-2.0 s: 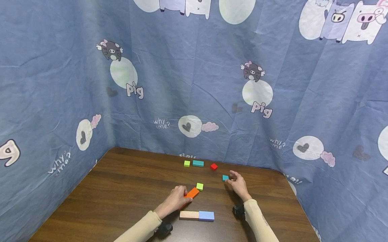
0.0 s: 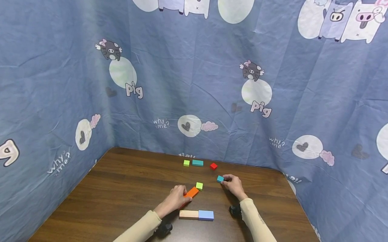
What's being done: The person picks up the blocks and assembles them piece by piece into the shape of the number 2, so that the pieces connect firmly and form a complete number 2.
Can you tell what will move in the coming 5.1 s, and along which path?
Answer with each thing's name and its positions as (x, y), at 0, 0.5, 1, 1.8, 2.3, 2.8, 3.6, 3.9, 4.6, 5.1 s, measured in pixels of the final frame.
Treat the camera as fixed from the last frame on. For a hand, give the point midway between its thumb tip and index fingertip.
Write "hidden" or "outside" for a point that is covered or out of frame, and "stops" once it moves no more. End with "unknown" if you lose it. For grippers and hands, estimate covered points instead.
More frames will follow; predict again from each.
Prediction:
small teal cube: (220, 179) (216, 179) (213, 179) (207, 179) (205, 179) (203, 178) (200, 179) stops
right hand: (217, 179) (213, 179) (209, 180) (203, 179) (201, 177) (200, 177) (196, 177) stops

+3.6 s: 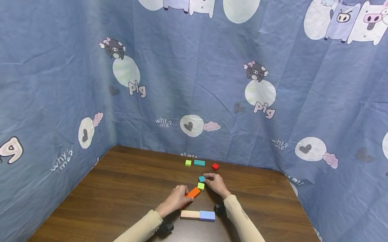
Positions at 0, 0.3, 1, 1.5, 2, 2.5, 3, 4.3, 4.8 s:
right hand: (198, 177) (197, 177) (197, 177) (198, 177) (203, 175) (209, 175) (213, 172) (212, 165) (211, 167)

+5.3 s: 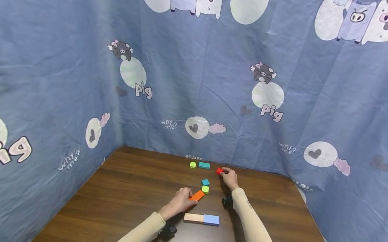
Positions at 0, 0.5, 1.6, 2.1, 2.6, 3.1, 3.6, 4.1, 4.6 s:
small red cube: (219, 171) (219, 172) (213, 173) (209, 173) (205, 174) (203, 176) stops
right hand: (215, 170) (215, 170) (210, 172) (205, 172) (202, 173) (199, 174) (199, 174) (199, 174) (203, 172)

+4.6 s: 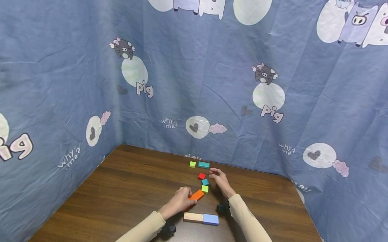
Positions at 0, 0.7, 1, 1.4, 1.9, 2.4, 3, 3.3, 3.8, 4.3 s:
teal rectangular block: (204, 165) (204, 165) (204, 165) (204, 165) (204, 165) (204, 165) (204, 165) (204, 164) (200, 166) (194, 169)
small lime green cube: (193, 164) (193, 164) (193, 164) (193, 164) (193, 164) (193, 162) (193, 157) stops
left hand: (188, 199) (189, 198) (189, 196) (183, 187) (188, 175) (191, 166) (195, 161) (195, 161) (191, 164) (185, 166)
right hand: (203, 172) (202, 180) stops

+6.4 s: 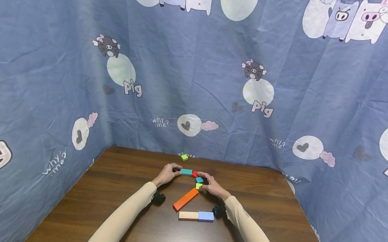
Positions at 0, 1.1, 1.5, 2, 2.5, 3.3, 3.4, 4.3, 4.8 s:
small lime green cube: (184, 157) (184, 157) (184, 157) (184, 157) (184, 157) (185, 157) (185, 157) (182, 159) (176, 164)
left hand: (177, 170) (177, 171) (177, 170) (173, 161) (175, 157) (178, 157) (179, 157) (176, 159) (170, 162)

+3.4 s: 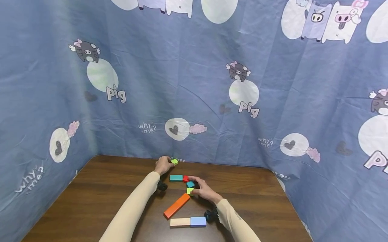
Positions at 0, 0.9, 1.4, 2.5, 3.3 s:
small lime green cube: (175, 162) (171, 164) (165, 169) (164, 178) (167, 178)
left hand: (168, 162) (165, 164) (159, 168) (158, 177) (161, 177)

